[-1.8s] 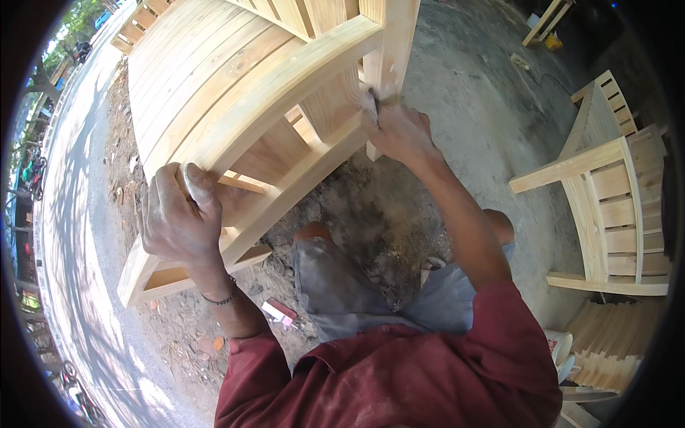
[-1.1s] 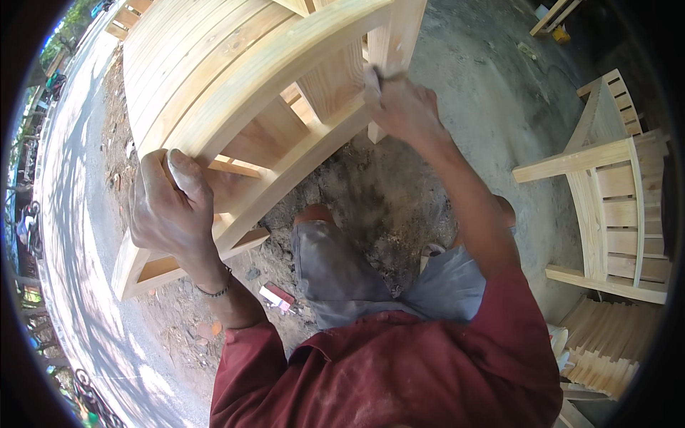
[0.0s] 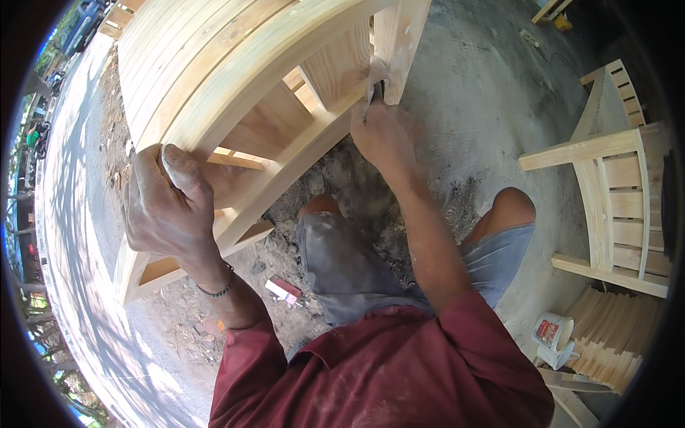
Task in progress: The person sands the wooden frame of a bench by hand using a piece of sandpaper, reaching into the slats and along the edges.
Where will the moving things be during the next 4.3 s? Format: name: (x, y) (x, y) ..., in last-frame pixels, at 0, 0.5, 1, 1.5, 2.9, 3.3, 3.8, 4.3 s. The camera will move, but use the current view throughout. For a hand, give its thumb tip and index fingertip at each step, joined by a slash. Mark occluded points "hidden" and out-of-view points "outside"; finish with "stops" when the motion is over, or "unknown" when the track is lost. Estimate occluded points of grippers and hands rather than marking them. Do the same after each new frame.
folded piece of sandpaper: (376, 83) (357, 114) (389, 84) (385, 83) (388, 92) (375, 77) (419, 156) (425, 142)
left hand: (168, 140)/(168, 150) (174, 138)/(168, 152) (174, 139)/(169, 155) (170, 141)/(166, 155) (155, 149)/(157, 147) (162, 146)/(159, 156) (396, 150)/(386, 101) (396, 115)/(388, 95)
right hand: (365, 108)/(375, 100) (356, 122)/(367, 96) (392, 102)/(391, 93) (391, 97)/(391, 89) (391, 104)/(390, 90) (385, 101)/(391, 105) (431, 166)/(431, 168) (434, 161)/(440, 166)

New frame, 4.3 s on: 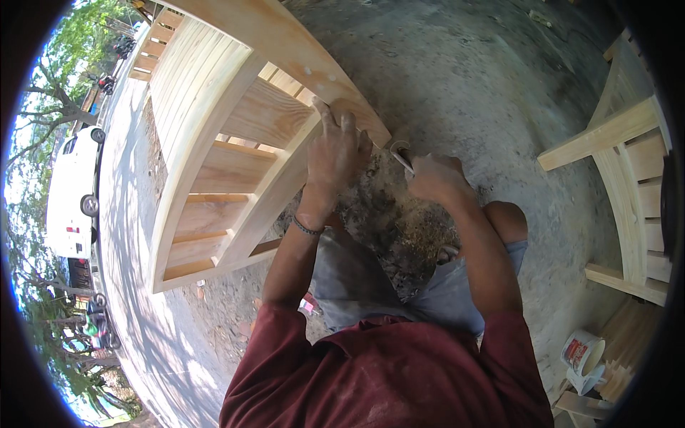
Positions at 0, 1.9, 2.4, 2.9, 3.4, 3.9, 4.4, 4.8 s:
folded piece of sandpaper: (401, 156) (303, 162) (296, 174) (300, 167) (298, 163) (295, 157) (312, 169) (296, 155)
left hand: (359, 136)/(348, 119) (169, 193)/(172, 218) (163, 197)/(172, 210) (162, 201)/(171, 211) (161, 198)/(170, 209) (159, 201)/(169, 208) (159, 199)/(170, 207) (164, 195)/(173, 218)
right hand: (410, 175)/(423, 178) (306, 169)/(303, 156) (301, 166)/(294, 149) (307, 168)/(299, 151) (302, 166)/(294, 149) (313, 163)/(304, 150) (319, 180)/(312, 160) (290, 162)/(294, 142)

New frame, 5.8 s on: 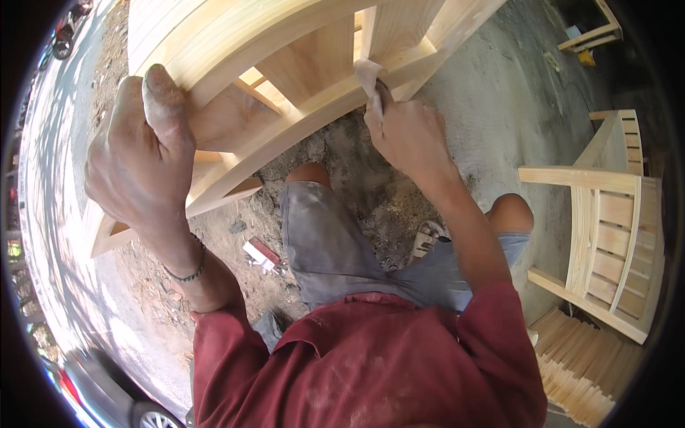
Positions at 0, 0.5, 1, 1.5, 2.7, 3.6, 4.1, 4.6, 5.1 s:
folded piece of sandpaper: (372, 83) (381, 116) (296, 126) (301, 113) (307, 158) (301, 109) (301, 120) (305, 130) (303, 130)
left hand: (163, 62)/(155, 99) (174, 54)/(157, 111) (190, 52)/(159, 113) (192, 50)/(159, 111) (178, 52)/(156, 107) (188, 51)/(159, 112) (193, 54)/(159, 120) (190, 55)/(162, 111) (183, 57)/(161, 107)
right hand: (367, 95)/(370, 64) (377, 136)/(377, 118) (310, 154)/(295, 115) (303, 136)/(298, 103) (327, 181)/(321, 148) (292, 132)/(291, 94) (305, 139)/(295, 98) (314, 148)/(299, 110) (313, 148)/(299, 106)

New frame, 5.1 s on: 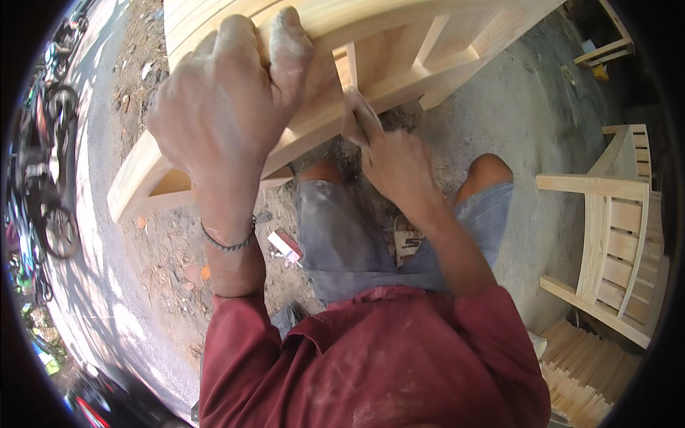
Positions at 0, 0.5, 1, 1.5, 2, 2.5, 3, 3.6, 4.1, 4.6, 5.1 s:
folded piece of sandpaper: (359, 118) (360, 120) (348, 121) (344, 118) (349, 122) (458, 183) (438, 180) (402, 186) (441, 127) (433, 122) (312, 163)
left hand: (289, 15)/(244, 61) (293, 15)/(243, 64) (287, 17)/(237, 69) (283, 13)/(236, 65) (282, 22)/(233, 71) (373, 152)/(360, 121) (384, 153)/(366, 113) (373, 141)/(358, 117) (372, 125)/(353, 107) (389, 129)/(362, 115) (114, 146)/(110, 146)
right hand: (366, 136)/(357, 94) (365, 138)/(357, 89) (361, 132)/(351, 99) (359, 126)/(350, 96) (360, 132)/(356, 106) (453, 206)/(450, 190) (436, 197)/(429, 175) (414, 197)/(403, 185) (446, 144)/(431, 132) (434, 139)/(425, 135) (327, 175)/(309, 144)

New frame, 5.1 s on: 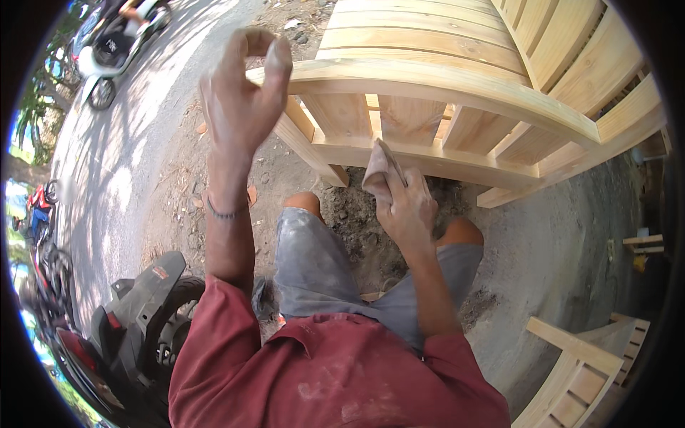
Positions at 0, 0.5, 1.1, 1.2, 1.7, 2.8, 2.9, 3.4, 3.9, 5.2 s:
folded piece of sandpaper: (380, 173) (380, 155) (369, 150) (368, 151) (405, 161) (376, 148) (374, 132) (384, 132) (384, 133) (372, 136)
left hand: (293, 47)/(281, 46) (315, 43)/(295, 67) (318, 45)/(297, 61) (320, 46)/(299, 63) (316, 42)/(295, 66) (315, 42)/(296, 63) (315, 45)/(296, 60) (316, 48)/(298, 63) (314, 47)/(296, 65) (311, 47)/(292, 60)
right hand: (383, 189)/(388, 158) (375, 165)/(386, 142) (383, 169)/(388, 138) (384, 172)/(389, 135) (385, 174)/(388, 169) (369, 161)/(390, 138) (371, 158)/(390, 135) (374, 154)/(389, 131) (376, 157)/(387, 135) (372, 162)/(384, 136)

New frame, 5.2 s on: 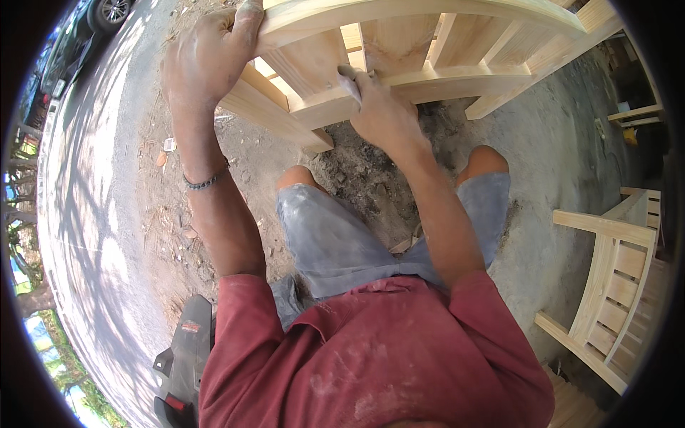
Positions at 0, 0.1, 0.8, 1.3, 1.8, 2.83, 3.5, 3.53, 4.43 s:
folded piece of sandpaper: (350, 83) (361, 101) (422, 200) (426, 199) (432, 181) (295, 103) (293, 119) (290, 106) (290, 121)
left hand: (258, 6)/(236, 32) (255, 10)/(239, 25) (379, 118)/(350, 77) (385, 133)/(354, 89) (386, 112)/(352, 75) (248, 12)/(235, 43) (247, 17)/(230, 49) (247, 18)/(230, 50) (241, 10)/(229, 37)
right hand: (362, 109)/(362, 80) (369, 130)/(368, 99) (427, 215)/(429, 207) (428, 207)/(432, 201) (431, 190)/(435, 179) (296, 122)/(303, 91) (306, 129)/(307, 99) (305, 127)/(306, 98) (302, 122)/(303, 93)

